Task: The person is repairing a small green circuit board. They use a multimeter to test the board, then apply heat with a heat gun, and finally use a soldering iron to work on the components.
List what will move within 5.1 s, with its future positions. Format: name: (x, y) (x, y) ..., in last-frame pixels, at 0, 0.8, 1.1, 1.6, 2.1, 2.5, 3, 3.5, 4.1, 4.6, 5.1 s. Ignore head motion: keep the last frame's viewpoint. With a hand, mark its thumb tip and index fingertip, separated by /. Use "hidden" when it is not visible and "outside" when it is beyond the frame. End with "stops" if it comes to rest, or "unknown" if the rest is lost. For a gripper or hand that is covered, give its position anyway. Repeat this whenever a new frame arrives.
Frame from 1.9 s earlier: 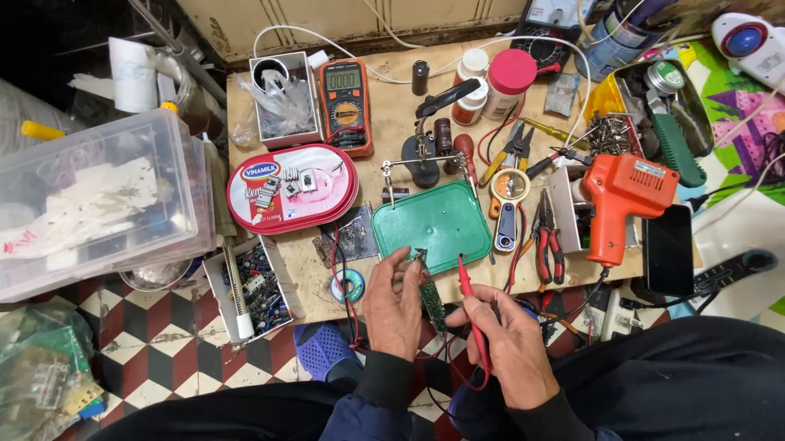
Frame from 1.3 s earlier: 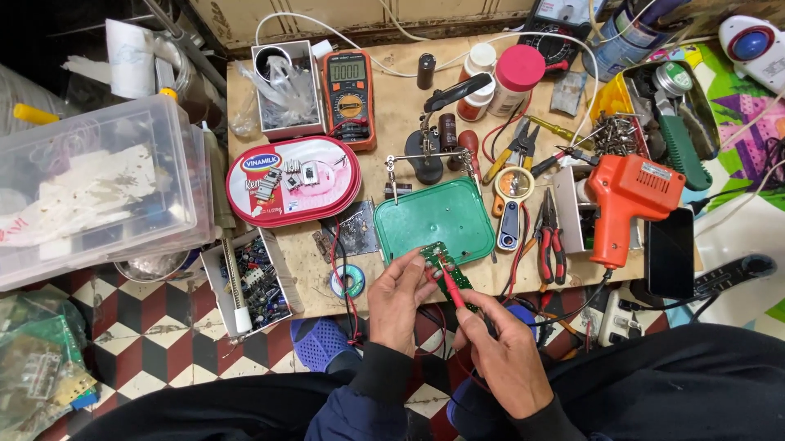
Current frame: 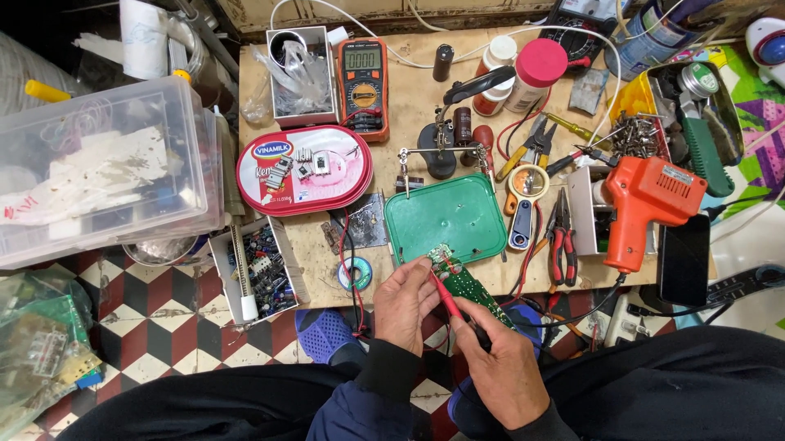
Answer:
red multimeter probe: (449, 304) (449, 302) (451, 302) (450, 301) (451, 300) (467, 312) (508, 372) (500, 299) (472, 300) (470, 299) (474, 293)
black multimeter probe: (480, 333) (480, 330) (481, 330) (481, 330) (481, 330) (504, 336) (524, 384) (476, 306) (457, 305) stops
left hand: (425, 263)/(428, 260) (430, 267)/(429, 263) (436, 279)/(429, 261) (436, 279)/(429, 262) (432, 274)/(428, 264) (428, 275)/(426, 264) (432, 278)/(429, 266) (435, 278)/(433, 257) (434, 273)/(432, 263) stops
right hand: (455, 322)/(452, 300) (456, 323)/(453, 298) (457, 321)/(455, 299) (456, 319)/(454, 298) (459, 320)/(455, 299) (473, 324)/(462, 317) (481, 407)/(483, 403) (480, 315)/(478, 333) (463, 311)/(454, 308) (462, 311)/(456, 320) (468, 309)/(462, 321)

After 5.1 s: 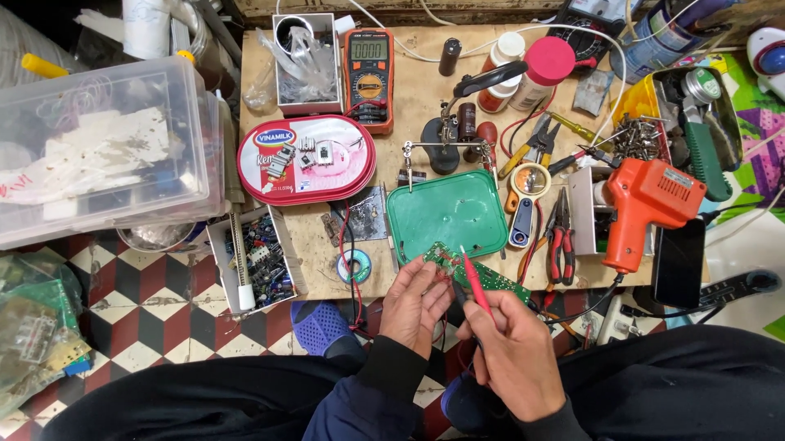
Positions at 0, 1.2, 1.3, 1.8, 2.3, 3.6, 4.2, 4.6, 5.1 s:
red multimeter probe: (477, 289) (466, 291) (466, 292) (467, 294) (544, 281) (500, 304) stops
black multimeter probe: (461, 298) (452, 297) (452, 298) (453, 298) (460, 319) (460, 327) stops
left hand: (431, 267)/(425, 259) (438, 277)/(426, 259) (440, 279)/(427, 259) (440, 277)/(429, 261) (441, 277)/(428, 261) (443, 282)/(430, 263) stops
right hand: (470, 305)/(464, 316) (459, 306)/(453, 302) (459, 308)/(453, 301) (457, 311)/(454, 298) (533, 315)/(531, 258) (482, 298)/(485, 290) stops

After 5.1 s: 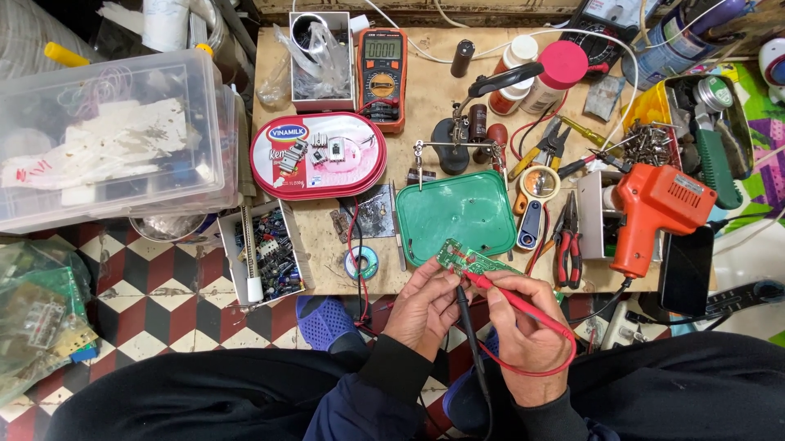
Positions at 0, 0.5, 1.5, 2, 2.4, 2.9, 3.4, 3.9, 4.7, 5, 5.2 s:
small green circuit board: (492, 271) (492, 270) (508, 289) (507, 283) (507, 284) (477, 286) (450, 281) (436, 296) (453, 327) (465, 320) (464, 318)
red multimeter probe: (515, 301) (516, 300) (507, 326) (507, 317) (514, 318) (578, 364) (461, 355) hidden hidden hidden hidden
left hand: (454, 279)/(441, 261) (453, 280)/(441, 260) (449, 285)/(441, 263) (452, 284)/(444, 261) (452, 283)/(444, 261) (445, 285)/(432, 265) (427, 283)/(414, 263) (412, 293)/(406, 265) (426, 283)/(423, 264) (435, 277)/(431, 260) (431, 274)/(430, 258)
right hand: (494, 294)/(498, 287) (494, 295)/(497, 287) (489, 313)/(492, 305) (494, 309)/(495, 302) (497, 306)/(499, 301) (552, 327)/(514, 321) (445, 363)/(447, 364) (420, 321)/(425, 272) (459, 290)/(453, 270) (472, 278)/(457, 267) (471, 277)/(458, 268)

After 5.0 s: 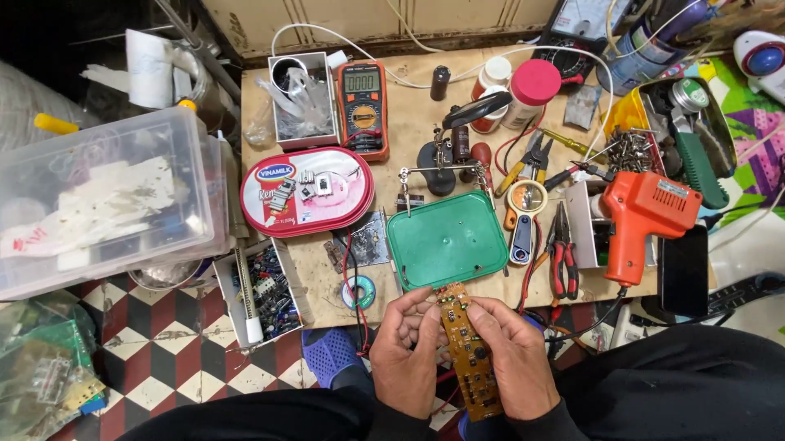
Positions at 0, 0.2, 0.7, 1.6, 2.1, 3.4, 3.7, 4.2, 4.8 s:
small green circuit board: (469, 350) (467, 348) (461, 352) (459, 352) (461, 351) (458, 349) (456, 348) (453, 344) (446, 316)
right hand: (471, 308)/(456, 295) (470, 305)/(457, 295) (464, 309)/(451, 297) (457, 311)/(449, 296) (459, 314)/(456, 295) (456, 318)/(454, 298) (456, 318)/(456, 298) (452, 324)/(453, 299) (452, 326)/(447, 301)

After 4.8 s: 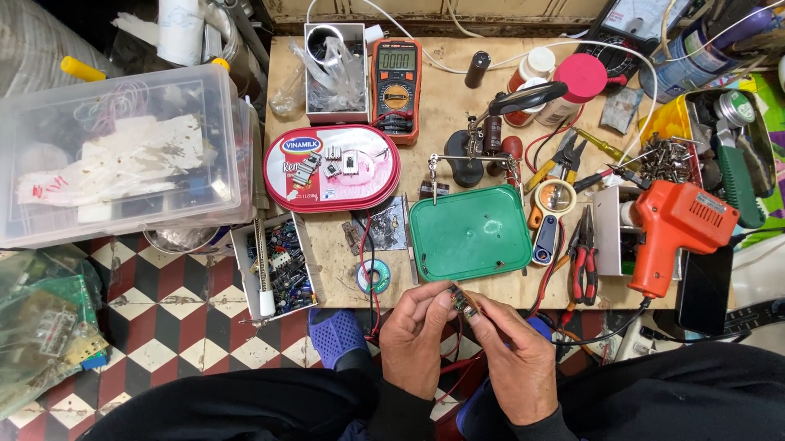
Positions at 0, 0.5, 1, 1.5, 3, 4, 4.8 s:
small green circuit board: (469, 309) (467, 312) (477, 320) (493, 335) (482, 325) (478, 326) (477, 331)
left hand: (445, 298)/(450, 285) (451, 299)/(456, 286) (461, 312)/(465, 303) (454, 313)/(470, 306) (461, 315)/(463, 311) stops
right hand: (473, 319)/(470, 293) (486, 314)/(470, 288) (478, 343)/(487, 304) (471, 348)/(486, 308) (490, 353)/(491, 301) (496, 346)/(491, 300) (506, 333)/(488, 298)

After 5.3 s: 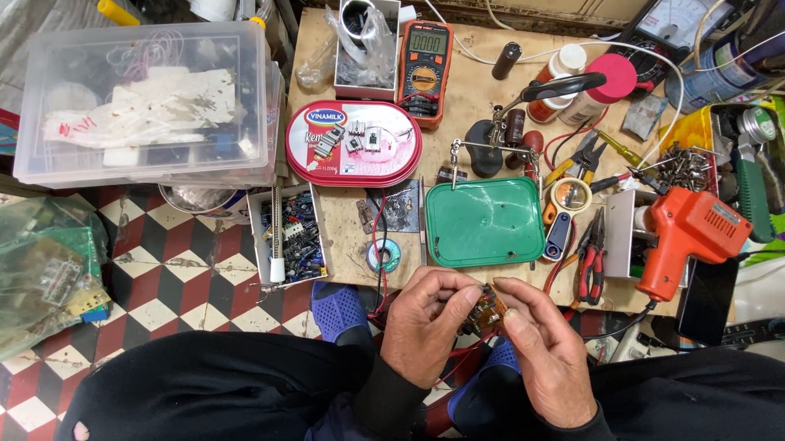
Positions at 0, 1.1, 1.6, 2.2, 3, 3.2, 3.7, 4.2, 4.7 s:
small green circuit board: (487, 310) (488, 306) (509, 299) (518, 287) (508, 275) (507, 275) (503, 275) (496, 276) (495, 278)
orange soldering gun: (691, 230) (691, 230) (691, 230) (691, 230) (696, 231) (699, 223) outside (750, 262) (742, 262)
left hand: (473, 292)/(478, 291) (469, 293)/(476, 290) (488, 289)/(494, 282) (492, 279)/(497, 275) (486, 267)/(486, 262) (485, 267)/(486, 264) (483, 264)/(487, 263) (474, 264)/(479, 264) (472, 266)/(477, 266)
right hand: (511, 317)/(498, 281) (485, 327)/(499, 285) (511, 319)/(510, 269) (522, 305)/(524, 256) (657, 241)/(672, 272) (670, 226)/(659, 242) (710, 293)/(687, 307) (689, 263)/(682, 269) (680, 260)/(669, 274)

